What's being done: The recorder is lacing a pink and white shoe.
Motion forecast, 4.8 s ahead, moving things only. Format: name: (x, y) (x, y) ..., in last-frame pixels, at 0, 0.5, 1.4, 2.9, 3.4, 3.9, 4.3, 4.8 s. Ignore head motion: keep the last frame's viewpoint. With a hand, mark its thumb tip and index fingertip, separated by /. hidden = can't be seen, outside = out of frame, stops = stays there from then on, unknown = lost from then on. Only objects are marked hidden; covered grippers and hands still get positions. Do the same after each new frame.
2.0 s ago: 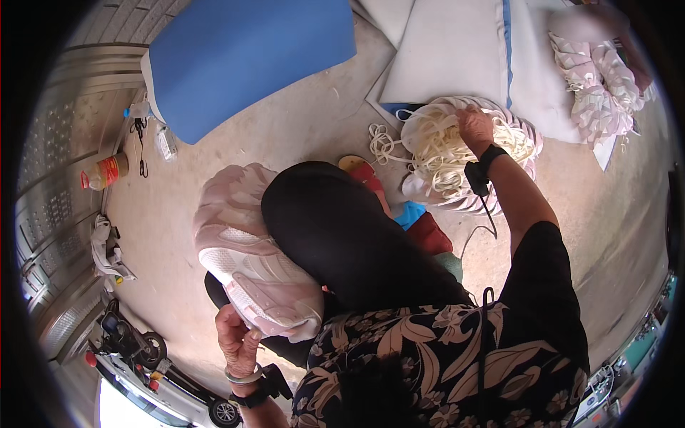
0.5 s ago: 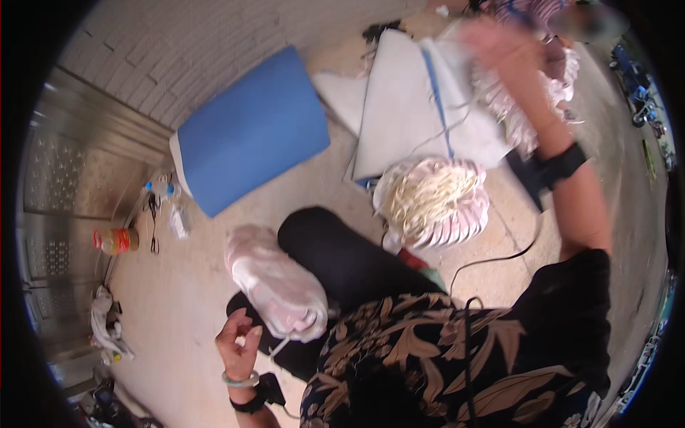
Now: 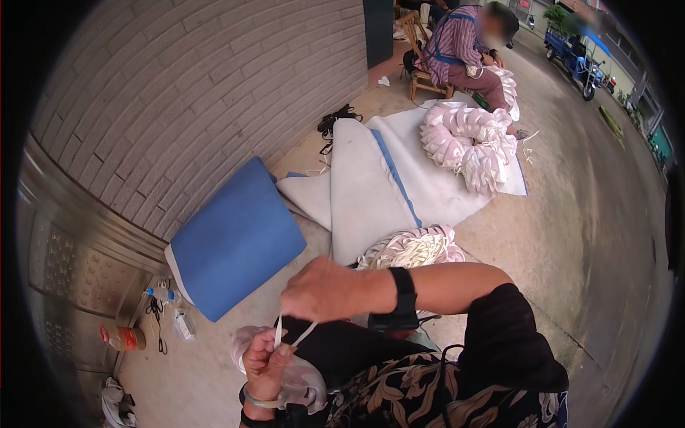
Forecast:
cream shoelace: (300, 336) (313, 335) (289, 345) (276, 345) (275, 356) (272, 361) stops
left hand: (285, 353)/(276, 332) (260, 376)/(259, 377) (268, 391)/(267, 389) (325, 371)/(313, 357) (270, 372)/(260, 371) stops
right hand: (294, 308)/(304, 301) (343, 263)/(343, 255) (313, 291)/(313, 287) (278, 341)/(278, 341) (280, 352)/(278, 351) (278, 355)/(277, 354) stops

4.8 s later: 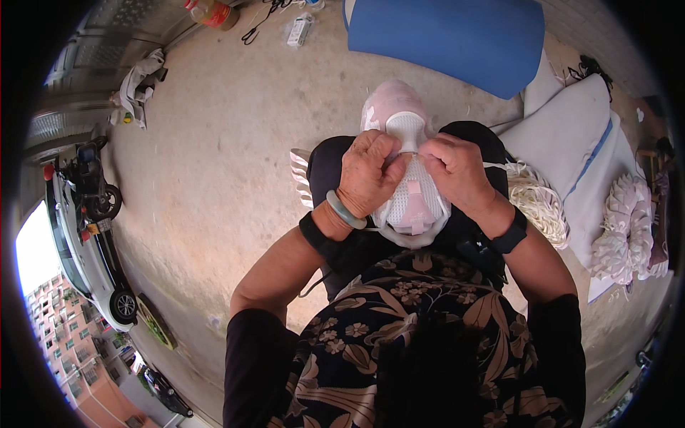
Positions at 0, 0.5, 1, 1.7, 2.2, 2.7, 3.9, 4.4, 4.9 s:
cream shoelace: (413, 153) (411, 155) (412, 156) (408, 156) (402, 157) (409, 156) (406, 162) (414, 144) (392, 171)
left hand: (401, 157)/(397, 148) (394, 163)/(395, 150) (398, 163)/(402, 154) (340, 150)/(339, 158) (289, 174)/(287, 163) (335, 166)/(337, 159) (136, 180)/(134, 174) (93, 199)/(92, 193) (81, 213)/(81, 209)
right hand: (428, 156)/(427, 154) (427, 153)/(428, 150) (418, 156)/(420, 153) (449, 163)/(443, 152) (466, 172)/(463, 156) (499, 167)/(498, 157) (652, 188)/(655, 185) unknown

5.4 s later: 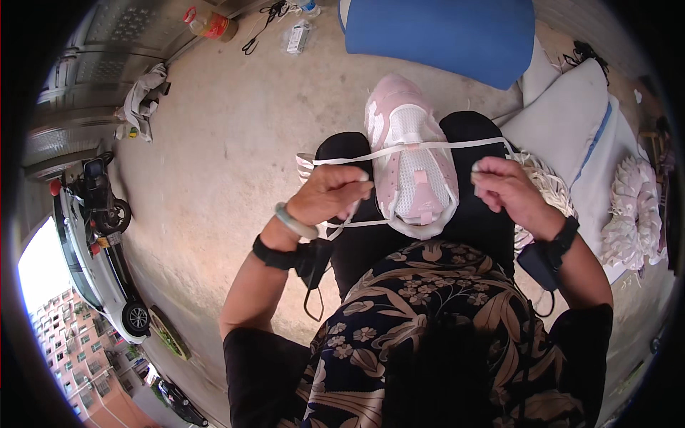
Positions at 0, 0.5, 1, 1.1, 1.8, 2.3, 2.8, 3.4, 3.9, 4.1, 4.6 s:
cream shoelace: (411, 147) (424, 136) (423, 136) (422, 137) (405, 147) (405, 147) (408, 146) (400, 142) (401, 138) stops
left hand: (368, 187)/(365, 200) (414, 169)/(409, 165) (412, 165)/(410, 160) (412, 166)/(411, 161) (279, 124)/(291, 126) (374, 149)/(381, 152) (384, 157)/(388, 155) (385, 144)/(388, 153) (390, 140)/(390, 145) (397, 143)/(394, 142) (403, 149)/(382, 127)
right hand: (477, 176)/(478, 181) (444, 127)/(443, 129) (436, 139)/(439, 137) (436, 140)/(439, 138) (436, 143)/(444, 141) (439, 137)/(438, 134) (447, 142)/(449, 139) (420, 185)/(413, 154) (420, 177)/(411, 143) (419, 175)/(414, 139) (419, 177)/(419, 139)

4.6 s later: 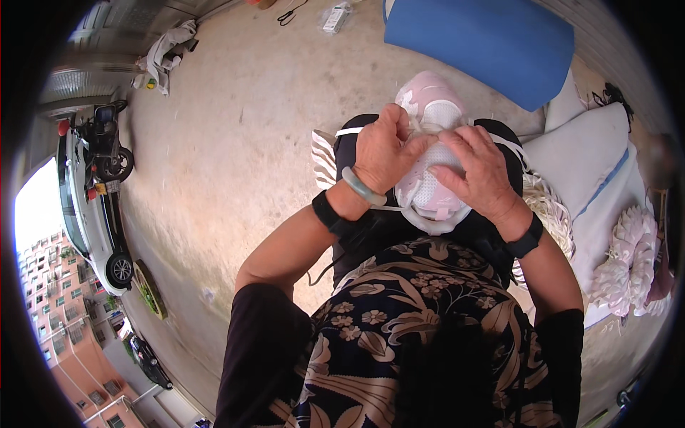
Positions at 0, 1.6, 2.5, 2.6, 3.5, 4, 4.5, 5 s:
cream shoelace: (428, 129) (419, 139) (456, 139) (452, 139) (439, 150) (436, 155) (454, 155) (457, 152)
left hand: (427, 141)/(411, 116) (403, 150)/(414, 143) (416, 150)/(419, 139) (416, 152)/(417, 141) (419, 130)/(424, 122) (420, 128)/(429, 120) (426, 139)/(428, 108) (447, 161)/(424, 93)
right hand: (438, 172)/(445, 135) (425, 150)/(429, 135) (554, 275)/(559, 281) (554, 272)/(558, 279) (474, 191)/(476, 188) (518, 272)/(521, 273) (486, 195)/(495, 174) (455, 182)/(464, 136)

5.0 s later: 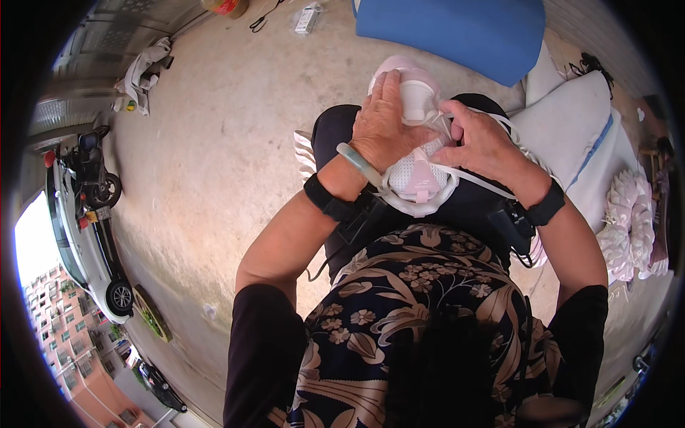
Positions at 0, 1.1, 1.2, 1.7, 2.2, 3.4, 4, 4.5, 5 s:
cream shoelace: (439, 126) (458, 161) (459, 161) (424, 118) (401, 126) (401, 125) (412, 126) (414, 121) (417, 119)
left hand: (430, 137)/(398, 73) (431, 132)/(433, 120) (433, 129)/(430, 124) (376, 179)/(360, 187) (213, 219)/(219, 225) (162, 255)/(171, 266) (198, 161)/(198, 147) (298, 98)/(305, 84) (352, 82)/(356, 66)
right hand: (440, 156)/(444, 110) (448, 130)/(440, 121) (446, 128)/(441, 121) (451, 142)/(445, 102) (445, 128)/(444, 103) (444, 99)/(433, 108) (484, 185)/(473, 168) unknown

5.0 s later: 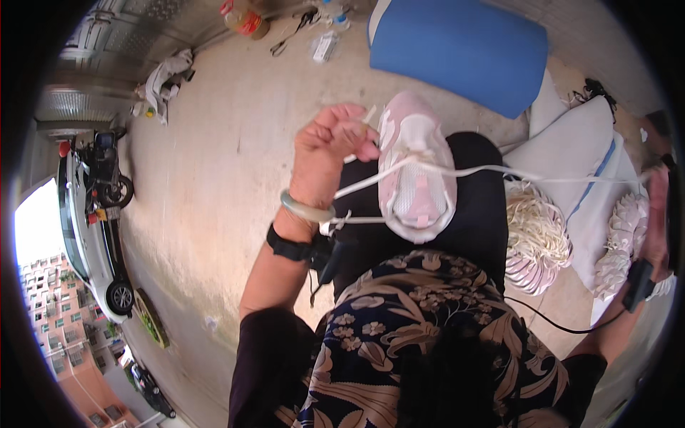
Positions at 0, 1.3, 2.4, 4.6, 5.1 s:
pink and white shoe: (416, 167) (416, 167) (417, 171) (425, 233) (425, 233)
cream shoelace: (414, 159) (441, 146) (467, 137) (515, 125) (535, 209)
left hand: (359, 126)/(363, 111) (434, 148)/(435, 127) (424, 134)/(401, 91) (491, 167)/(538, 106) (564, 284)/(577, 175)
right hand: (662, 192)/(665, 168) (442, 153)/(433, 147) (549, 80)/(528, 86) unknown

